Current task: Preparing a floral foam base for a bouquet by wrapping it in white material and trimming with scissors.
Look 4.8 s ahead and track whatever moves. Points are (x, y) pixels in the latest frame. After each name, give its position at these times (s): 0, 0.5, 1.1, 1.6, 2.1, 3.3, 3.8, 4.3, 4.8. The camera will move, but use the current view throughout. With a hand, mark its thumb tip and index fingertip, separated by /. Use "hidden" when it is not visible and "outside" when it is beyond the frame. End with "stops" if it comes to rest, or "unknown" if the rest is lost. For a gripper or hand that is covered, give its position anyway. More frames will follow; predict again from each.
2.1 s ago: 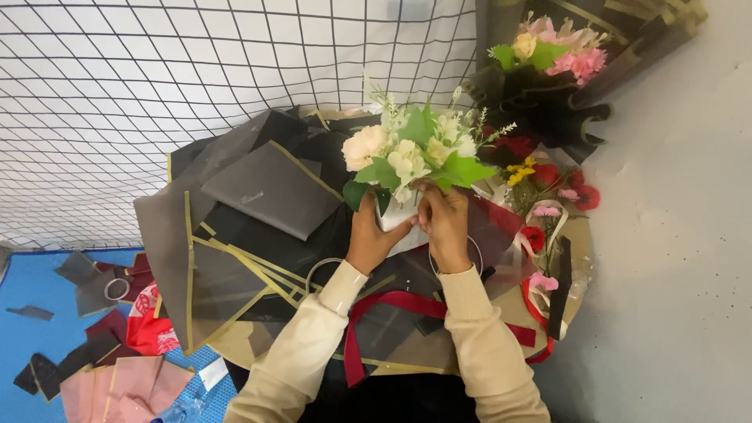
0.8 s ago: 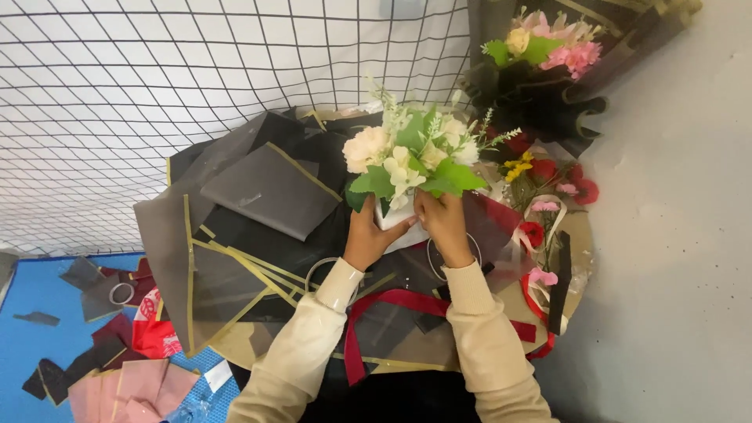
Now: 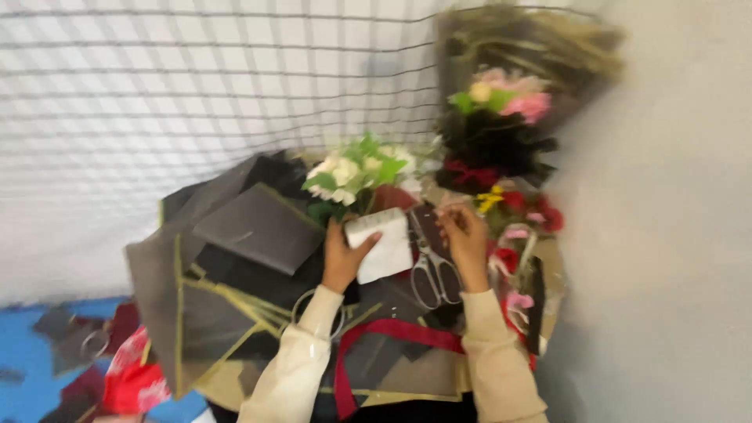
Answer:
white foam block with white flowers: (377, 229) (377, 233) (381, 234) (375, 228) (381, 228) (397, 224) (395, 230) stops
left hand: (378, 235)/(355, 217) (379, 238)/(353, 213) (382, 239)/(356, 215) (368, 233)/(325, 211) (364, 224)/(358, 224) (382, 216)/(376, 216) (381, 216)/(376, 210) (370, 225)/(365, 219) (361, 232)/(345, 214)
right hand: (441, 216)/(442, 213) (556, 256)/(556, 255) (534, 262)/(545, 247) (376, 242)/(388, 214) (366, 243)/(390, 221) (382, 234)/(404, 208) (380, 241)/(395, 206) (379, 247)/(391, 210) (394, 246)/(400, 230)

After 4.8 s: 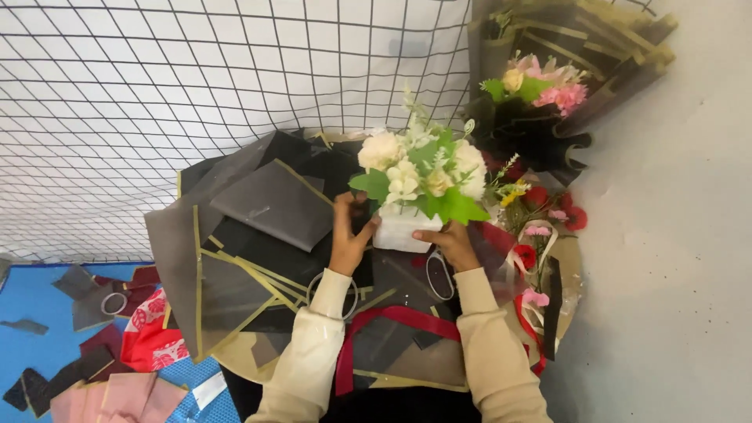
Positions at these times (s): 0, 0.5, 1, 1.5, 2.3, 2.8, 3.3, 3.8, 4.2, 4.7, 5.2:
left hand: (378, 216)/(363, 197) (406, 225)/(385, 184) (400, 226)/(377, 187) (402, 228)/(386, 195) (402, 219)/(382, 192) (401, 214)/(373, 181) (401, 219)/(378, 192) (402, 215)/(381, 190) (400, 214)/(382, 190) (398, 213)/(377, 190) (379, 203)/(380, 189)
right hand: (410, 233)/(416, 217) (418, 230)/(436, 191) (421, 224)/(444, 186) (421, 222)/(434, 188) (419, 219)/(430, 190) (418, 217)/(430, 193) (418, 218)/(431, 192) (418, 215)/(442, 193) (431, 207)/(441, 193) (434, 210)/(437, 192) (424, 207)/(439, 189)

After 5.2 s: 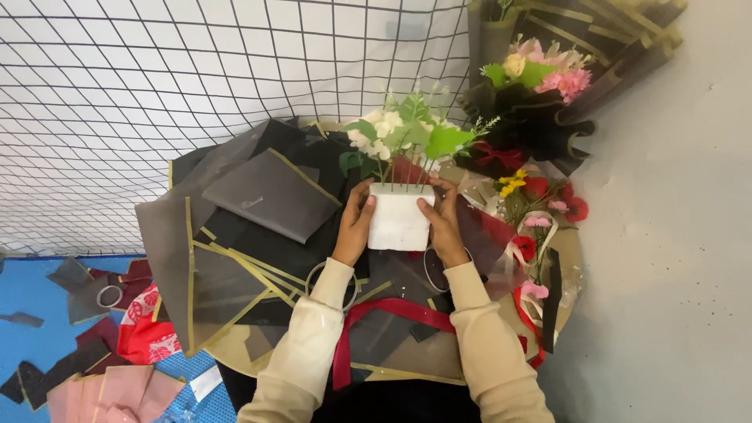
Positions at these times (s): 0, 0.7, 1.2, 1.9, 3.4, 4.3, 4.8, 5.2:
white foam block with white flowers: (399, 203) (392, 194) (386, 190) (389, 193) (400, 179) (398, 174) (395, 195) (395, 195)
silver scissors: (436, 255) (436, 255) (436, 255) (436, 255) (436, 255) (436, 255) (437, 244) (456, 236)
roll of clear tape: (330, 286) (330, 286) (330, 286) (330, 286) (330, 286) (330, 286) (324, 289) (356, 265)
left hand: (374, 195)/(375, 180) (384, 199)/(372, 184) (387, 199)/(365, 182) (394, 205)/(367, 178) (393, 210)/(372, 172) (376, 203)/(364, 167) (342, 263)/(329, 237) (349, 249)/(347, 239)
right hand: (420, 198)/(436, 181) (403, 223)/(426, 175) (414, 222)/(422, 173) (420, 224)/(422, 175) (442, 183)/(424, 176) (413, 208)/(431, 165) (423, 262)/(444, 246) (457, 244)/(462, 231)

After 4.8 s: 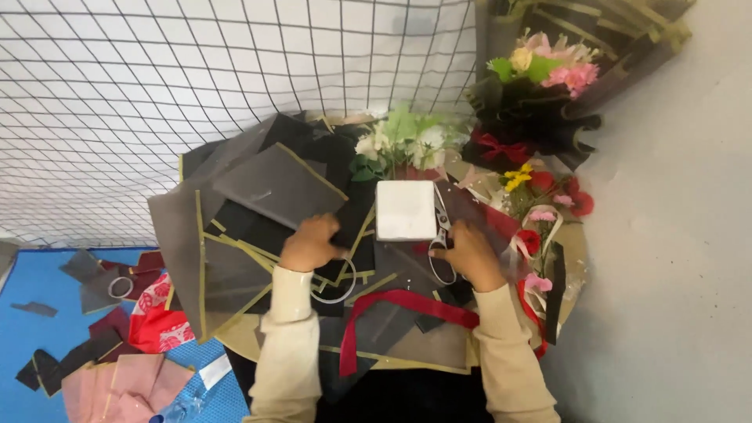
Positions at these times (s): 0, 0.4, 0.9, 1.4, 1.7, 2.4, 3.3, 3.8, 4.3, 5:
silver scissors: (444, 237) (463, 230) (433, 211) (438, 219) (441, 214) (443, 217) (445, 221) (437, 223) (447, 232) (443, 232)
roll of clear tape: (333, 280) (364, 256) (417, 191) (422, 197) (421, 201) (425, 199) (425, 199) (419, 200) stops
left hand: (350, 255)/(337, 230) (358, 240)/(355, 230) (409, 212)/(416, 177) (418, 215)/(427, 194) (414, 218)/(423, 203) (417, 222)/(426, 217) (416, 223)/(428, 217) (410, 221)/(421, 214) (413, 220)/(419, 225) (408, 220)/(413, 226)
right hand: (430, 254)/(451, 239) (464, 237)/(469, 225) (396, 222)/(433, 179) (397, 227)/(438, 186) (401, 228)/(438, 195) (398, 225)/(441, 189) (405, 219)/(443, 203) (397, 229)/(434, 211) (422, 219)/(443, 210) (418, 211)/(442, 206)

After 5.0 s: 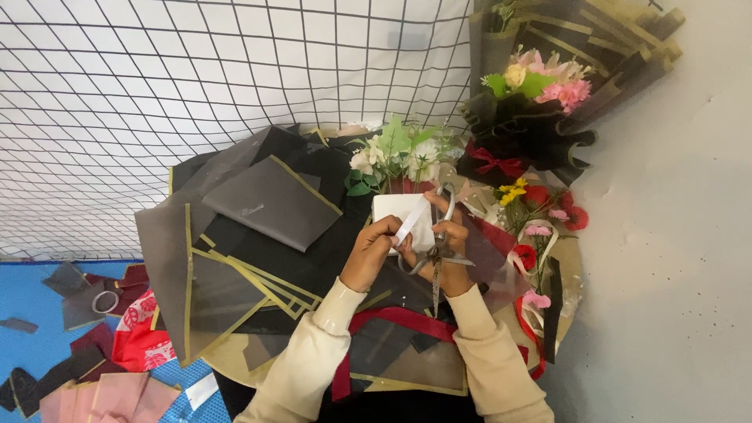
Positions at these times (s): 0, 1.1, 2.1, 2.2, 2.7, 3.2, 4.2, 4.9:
silver scissors: (437, 250) (440, 245) (433, 237) (433, 237) (438, 241) (454, 211) (446, 221) (405, 268)
roll of clear tape: (411, 220) (421, 220) (415, 227) (414, 228) (408, 238) (430, 218) (428, 219) (348, 267)
left hand: (401, 239)/(406, 244) (396, 223)/(402, 223) (408, 230)/(410, 221) (403, 226)/(407, 221) (401, 224)/(403, 223) (360, 211)/(363, 214) (436, 182)/(441, 188) (394, 191)/(398, 194)
right hand: (411, 228)/(435, 222) (398, 237)/(437, 227) (399, 247)/(434, 215) (399, 249)/(433, 215) (407, 245)/(432, 213) (438, 219)/(453, 203) (429, 228)/(436, 212) (403, 317)/(405, 265)

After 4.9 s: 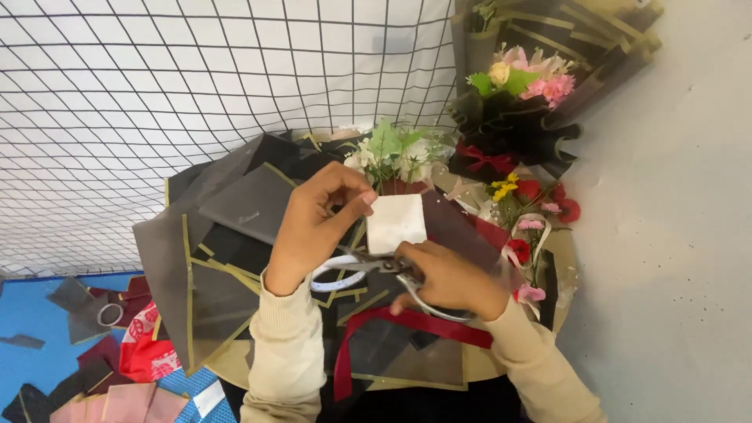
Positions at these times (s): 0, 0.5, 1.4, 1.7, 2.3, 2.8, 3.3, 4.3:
silver scissors: (394, 268) (390, 262) (370, 269) (382, 278) stops
roll of clear tape: (336, 269) (343, 253) (325, 264) stops
left hand: (372, 194)/(376, 196) (362, 183)/(366, 187) (347, 180)/(346, 174) (362, 197)/(365, 197) (369, 246)/(367, 237) (346, 225)/(349, 221) stops
right hand: (393, 316)/(394, 264) (382, 299)/(390, 261) (379, 298)/(381, 261) (390, 272)/(393, 237) (425, 265)/(427, 261) (423, 241)/(431, 242) (425, 237)/(432, 242) (426, 235)/(429, 241)

